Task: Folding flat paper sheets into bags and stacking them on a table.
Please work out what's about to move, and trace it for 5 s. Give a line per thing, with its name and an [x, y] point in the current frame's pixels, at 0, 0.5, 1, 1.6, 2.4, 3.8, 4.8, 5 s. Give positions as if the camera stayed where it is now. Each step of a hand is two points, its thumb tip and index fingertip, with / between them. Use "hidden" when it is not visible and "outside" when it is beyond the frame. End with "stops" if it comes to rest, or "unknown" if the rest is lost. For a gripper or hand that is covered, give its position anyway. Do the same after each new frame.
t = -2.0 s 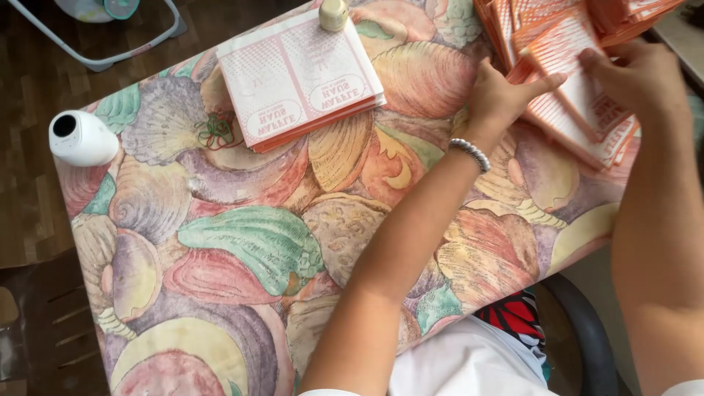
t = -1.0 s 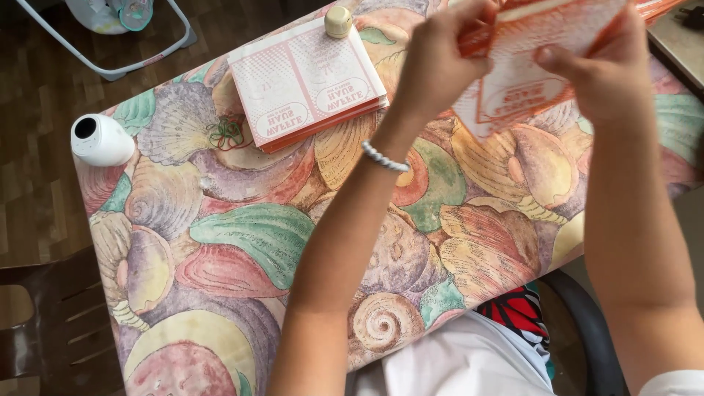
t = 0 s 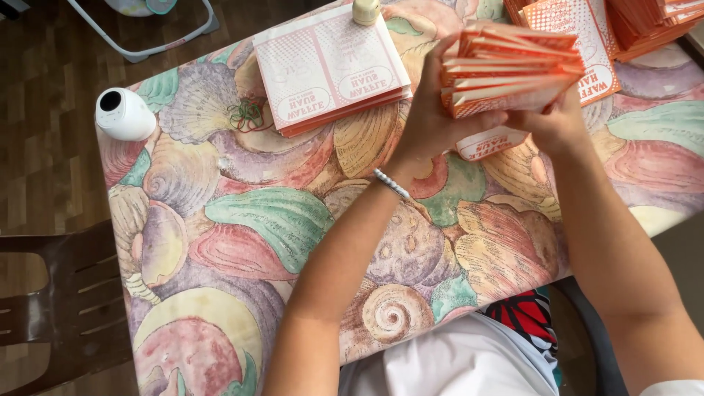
bundle of folded orange-and-white paper bags: [508, 86] [506, 100] [483, 113] [481, 118] [494, 110] [523, 113] [515, 123] [515, 119]
single folded orange-and-white paper bag: [574, 44] [574, 44] [574, 44] [574, 44] [574, 44] [574, 44] [585, 52] [604, 46]
left hand: [502, 118]/[462, 36] [497, 125]/[473, 83] [499, 134]/[470, 93] [513, 134]/[482, 61] [456, 100]/[473, 51] [513, 109]/[492, 80] [511, 82]/[505, 82] [513, 83]/[507, 74]
right hand: [494, 119]/[489, 55] [589, 98]/[583, 1] [457, 116]/[459, 39] [473, 96]/[463, 37] [497, 122]/[491, 101] [558, 104]/[555, 75] [599, 82]/[616, 63] [612, 74]/[630, 67]

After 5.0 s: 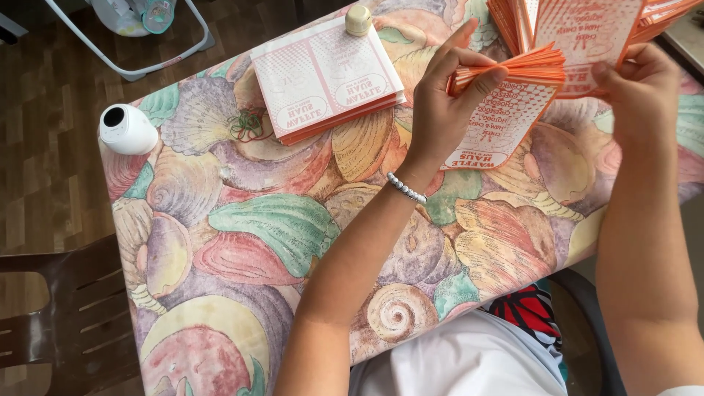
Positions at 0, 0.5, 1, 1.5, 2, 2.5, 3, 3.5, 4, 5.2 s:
bundle of folded orange-and-white paper bags: [504, 110] [513, 110] [506, 118] [500, 124] [493, 130] [496, 117] [511, 103] [486, 97] [488, 110] [488, 131]
single folded orange-and-white paper bag: [583, 38] [549, 38] hidden hidden hidden hidden hidden hidden hidden hidden
left hand: [500, 76]/[494, 68] [512, 82]/[480, 34] [521, 106]/[484, 76] [490, 68]/[497, 47] [504, 91]/[504, 72] [490, 104]/[454, 28] [506, 120]/[473, 112] [485, 95]/[471, 90] [486, 129]/[455, 12] [452, 125]/[446, 121]
right hand: [594, 68]/[610, 60] [559, 91]/[608, 6] [546, 81]/[527, 72] [504, 109]/[519, 68] [526, 93]/[537, 73] [535, 70]/[546, 55] [586, 98]/[537, 44] [513, 100]/[505, 95] [523, 103]/[529, 116] [532, 104]/[522, 100]

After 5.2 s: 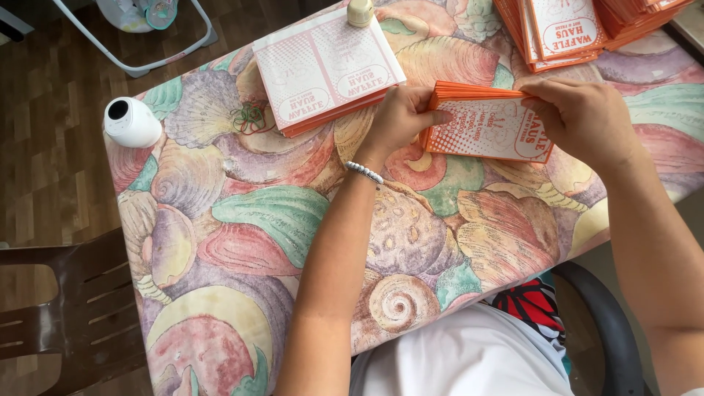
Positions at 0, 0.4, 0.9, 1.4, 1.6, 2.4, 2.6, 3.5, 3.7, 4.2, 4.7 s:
bundle of folded orange-and-white paper bags: [489, 123] [496, 116] [509, 83] outside [558, 2] [562, 1] [566, 1] outside outside outside outside
left hand: [454, 118]/[447, 114] [456, 97]/[454, 90] [470, 42]/[462, 54] outside/[498, 14] [523, 39]/[524, 49] outside/[521, 9] outside/[504, 3] outside [512, 2]/outside [533, 18]/outside [533, 27]/outside
right hand: [535, 96]/[525, 92] [538, 94]/[529, 89] [563, 77]/[555, 85] [603, 26]/[600, 30] [597, 28]/[604, 39] [588, 30]/[583, 31] [589, 30]/[584, 32] [601, 13]/[602, 15] [575, 26]/outside outside outside

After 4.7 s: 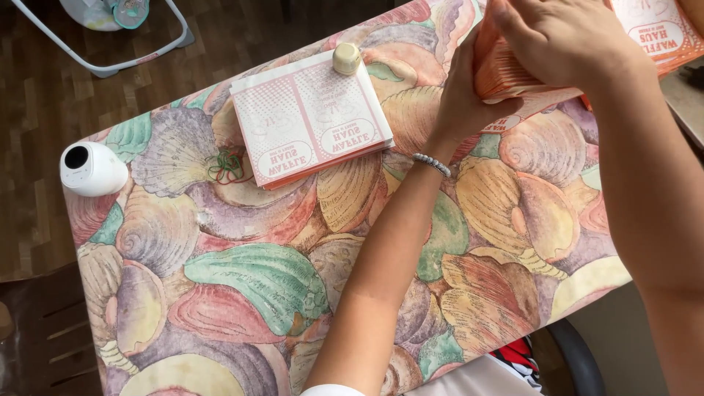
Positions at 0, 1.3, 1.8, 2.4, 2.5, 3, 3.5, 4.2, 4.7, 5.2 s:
bundle of folded orange-and-white paper bags: [528, 72] [548, 60] [525, 72] [517, 91] [519, 91] [534, 56] [544, 59] [526, 71] [516, 84] [537, 68]
left hand: [522, 100]/[480, 25] [527, 105]/[495, 62] [557, 83]/outside [533, 58]/[529, 29] [534, 56]/[530, 32] [539, 56]/outside [538, 95]/[489, 38] [498, 99]/[490, 56] [488, 81]/[476, 63] [512, 62]/[496, 56]
right hand: [494, 7]/[504, 9] outside/[535, 1] [542, 5]/outside [555, 63]/[562, 19] [555, 60]/[562, 19] [597, 11]/outside [636, 40]/outside [541, 84]/[550, 69] [532, 76]/[526, 61] [582, 96]/[569, 105]

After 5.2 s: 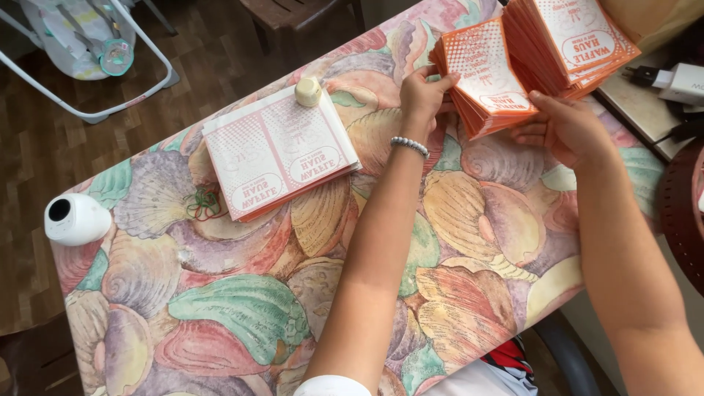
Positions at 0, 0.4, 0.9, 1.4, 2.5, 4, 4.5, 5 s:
bundle of folded orange-and-white paper bags: [484, 77] [495, 78] [496, 72] [497, 74] [448, 108] [495, 91] [483, 75] [490, 82]
left hand: [459, 73]/[447, 68] [469, 81]/[459, 84] [480, 63]/[461, 80] [484, 81]/[470, 78] [427, 123]/[414, 129] [453, 120]/[448, 113] [466, 108]/[463, 112] [481, 95]/[469, 110]
right hand: [527, 99]/[519, 107] [547, 120]/[538, 126] [524, 123]/[526, 121] [521, 130]/[525, 126] [453, 114]/[449, 79] [547, 47]/[534, 35] [540, 43]/[536, 26] [524, 130]/[532, 121]

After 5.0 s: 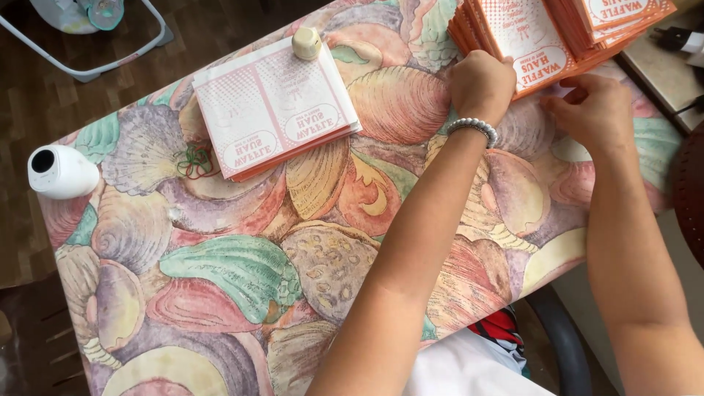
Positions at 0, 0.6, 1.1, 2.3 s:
bundle of folded orange-and-white paper bags: [519, 44] [502, 56] hidden [462, 67]
left hand: [508, 59]/[493, 77] [507, 60]/[494, 76] [298, 149]/[303, 143] [305, 207]/[305, 192]

